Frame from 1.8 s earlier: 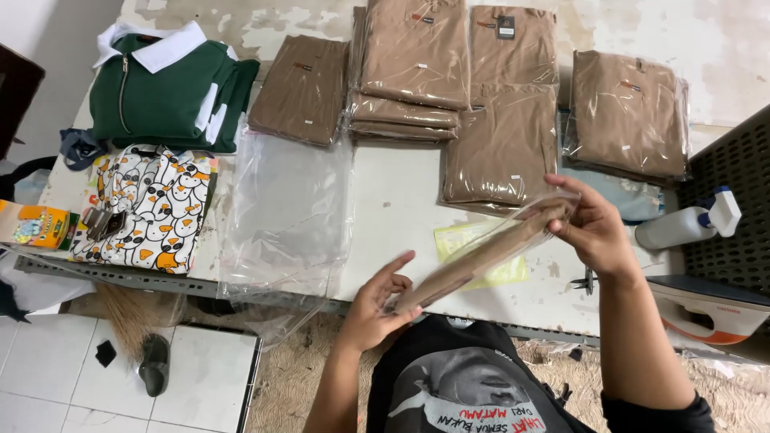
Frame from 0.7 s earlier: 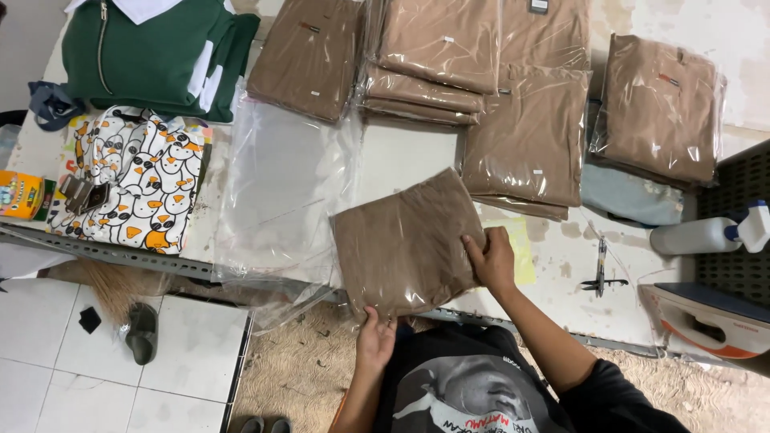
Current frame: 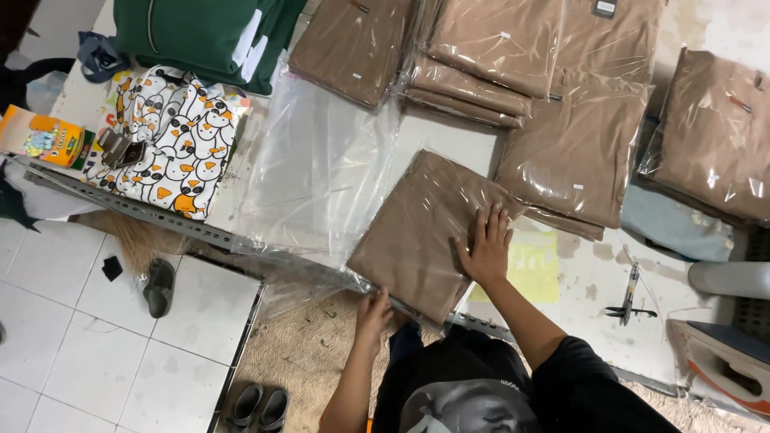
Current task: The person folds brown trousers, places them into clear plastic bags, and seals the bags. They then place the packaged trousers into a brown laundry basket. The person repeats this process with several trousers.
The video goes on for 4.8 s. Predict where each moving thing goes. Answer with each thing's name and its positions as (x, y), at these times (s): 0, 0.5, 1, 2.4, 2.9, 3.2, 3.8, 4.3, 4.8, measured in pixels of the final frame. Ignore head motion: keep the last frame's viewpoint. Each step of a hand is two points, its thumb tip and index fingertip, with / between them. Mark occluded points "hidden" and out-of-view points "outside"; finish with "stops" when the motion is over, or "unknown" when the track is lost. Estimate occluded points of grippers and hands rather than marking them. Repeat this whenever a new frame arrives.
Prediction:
brown trousers in clear plastic bag: (427, 235) (428, 248) (435, 251) (448, 248) (449, 248) (448, 250) (447, 252) (451, 256) (454, 263)
left hand: (385, 289)/(385, 291) (414, 332)/(416, 327) (387, 322)/(386, 315) (450, 347)/(445, 343) (448, 355)/(444, 346) (448, 366)/(447, 351) (444, 352)/(446, 351) (449, 356)/(449, 350) (452, 368)/(431, 352)
right hand: (454, 238)/(481, 206) (448, 242)/(450, 197) (478, 314)/(501, 278) (549, 280)/(553, 264) (454, 362)/(448, 356) (452, 361)/(446, 356) (453, 367)/(444, 361) (466, 370)/(461, 371) (575, 350)/(577, 356)

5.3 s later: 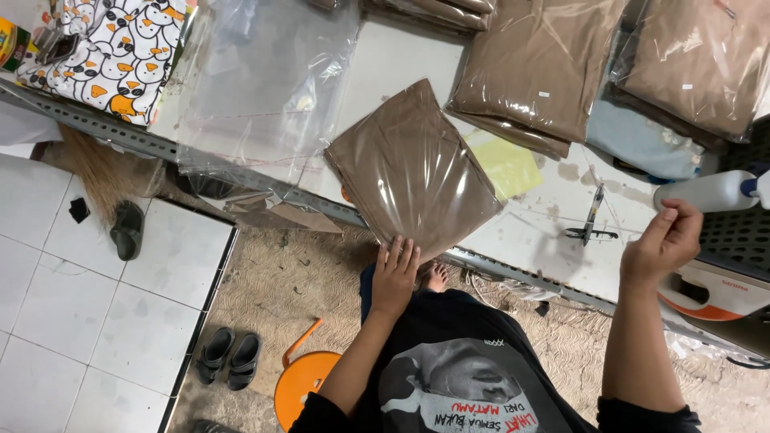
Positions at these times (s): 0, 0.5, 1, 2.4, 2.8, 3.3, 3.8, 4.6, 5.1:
left hand: (412, 264)/(419, 248) (428, 269)/(426, 247) (421, 267)/(414, 242) (411, 271)/(407, 270) (407, 273)/(403, 267) (418, 266)/(406, 258) (416, 265)/(396, 259) (441, 255)/(439, 254) (435, 249)/(425, 230)
right hand: (674, 211)/(665, 204) (496, 217)/(486, 198) (490, 226)/(474, 210) (463, 269)/(461, 228) (421, 278)/(412, 268) (434, 271)/(427, 261) (454, 262)/(450, 253) (446, 248)/(445, 246) (452, 248)/(439, 228)

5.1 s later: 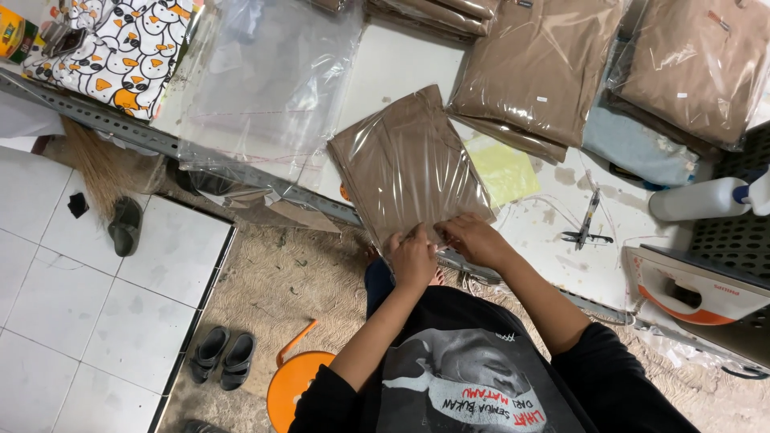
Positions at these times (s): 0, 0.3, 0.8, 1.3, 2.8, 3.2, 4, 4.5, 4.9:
left hand: (432, 246)/(423, 228) (432, 246)/(426, 229) (433, 246)/(430, 234) (432, 247)/(428, 233) (431, 247)/(426, 233) (417, 279)/(406, 257) (396, 270)/(394, 269) (397, 263)/(390, 259) (387, 263)/(387, 265)
right hand: (449, 245)/(437, 226) (453, 240)/(456, 235) (459, 231)/(466, 228) (462, 232)/(469, 222) (478, 240)/(477, 208) (449, 259)/(452, 222) (412, 261)/(416, 256) (411, 259)/(407, 237) (465, 204)/(459, 174)

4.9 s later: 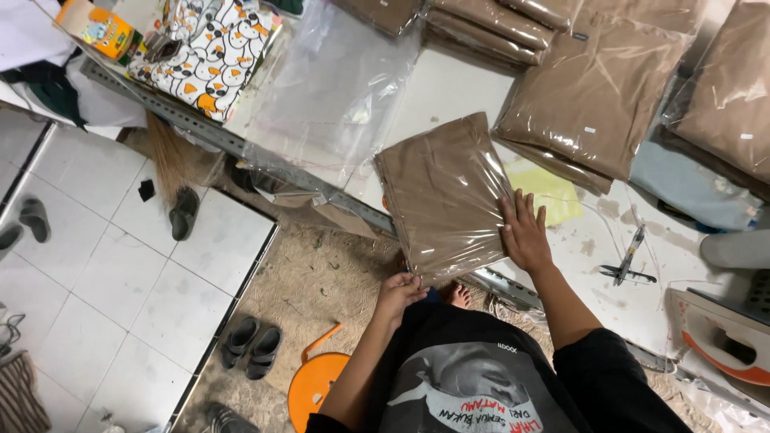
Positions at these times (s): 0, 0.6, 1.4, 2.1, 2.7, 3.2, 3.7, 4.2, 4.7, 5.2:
brown trousers in clear plastic bag: (445, 198) (457, 192) (465, 186) (444, 156) (441, 167) stops
left hand: (420, 274)/(419, 276) (396, 229)/(400, 216) (424, 190)/(418, 159) (488, 208)/(499, 188) (534, 231)/(545, 203) (536, 231)/(539, 208) stops
right hand: (503, 225)/(499, 195) (470, 236)/(466, 212) (480, 230)/(506, 208) (532, 236)/(535, 221) (551, 200)/(555, 199) stops

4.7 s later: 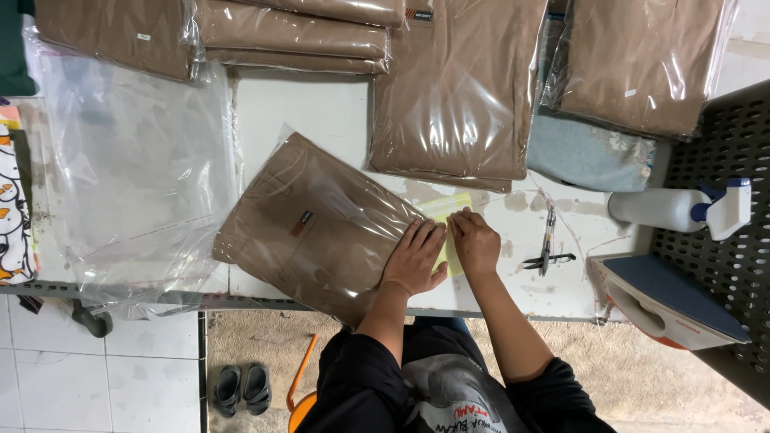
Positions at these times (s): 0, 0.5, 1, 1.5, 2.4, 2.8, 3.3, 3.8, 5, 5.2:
brown trousers in clear plastic bag: (320, 229) (320, 229) (320, 229) (321, 227) (315, 240) (318, 231) (323, 256) (338, 285) (446, 272) (430, 262)
small white size sticker: hidden hidden hidden (503, 224) (410, 252) (398, 279) (381, 316) (362, 357) (456, 332) (451, 317)
left hand: (446, 264)/(446, 230) (447, 264)/(445, 231) (447, 264)/(442, 234) (447, 272)/(438, 237) (313, 325)/(311, 301) (304, 306)/(295, 289) (293, 298)/(307, 289) (281, 307)/(279, 274) (402, 295)/(397, 271) (381, 286)/(374, 254)
right hand: (452, 218)/(454, 217) (451, 220)/(453, 215) (452, 219)/(456, 215) (499, 219)/(500, 221) (407, 256)/(410, 246) (376, 272)/(405, 208) (369, 228)/(397, 211) (425, 327)/(424, 310) (510, 290)/(515, 266) (508, 283)/(507, 260)

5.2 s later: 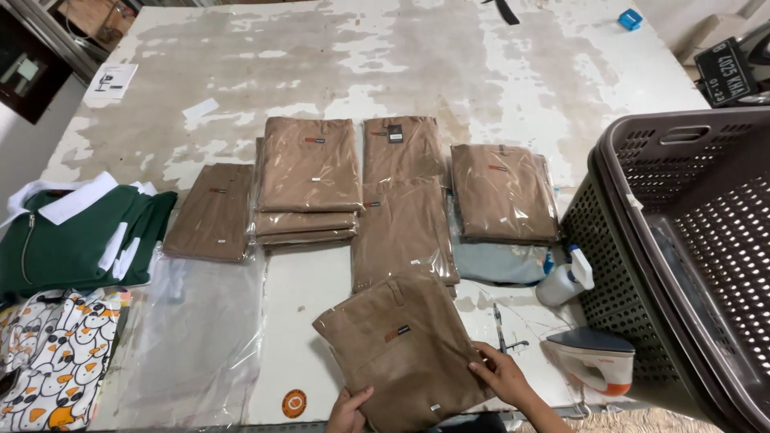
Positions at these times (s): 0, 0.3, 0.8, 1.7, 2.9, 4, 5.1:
brown trousers in clear plastic bag: (403, 351) (362, 352) (356, 358) (335, 329) stops
stack of bagged brown trousers: (403, 232) (403, 232) (403, 232) (417, 251) (502, 281) (669, 251) (649, 273)
small white size sticker: (434, 408) (371, 408) (366, 421) hidden hidden hidden hidden
left hand: (369, 381)/(365, 362) (306, 356)/(284, 350) (330, 374)/(304, 354) (368, 258)/(365, 270) (404, 267)/(428, 251) (663, 210)/(621, 221) (650, 166)/(630, 124)
right hand: (471, 364)/(467, 346) (435, 372)/(440, 350) (450, 267)/(466, 256) (431, 268)/(463, 253) (602, 345)/(623, 289) (734, 247)/(737, 263) (653, 285)/(669, 255)

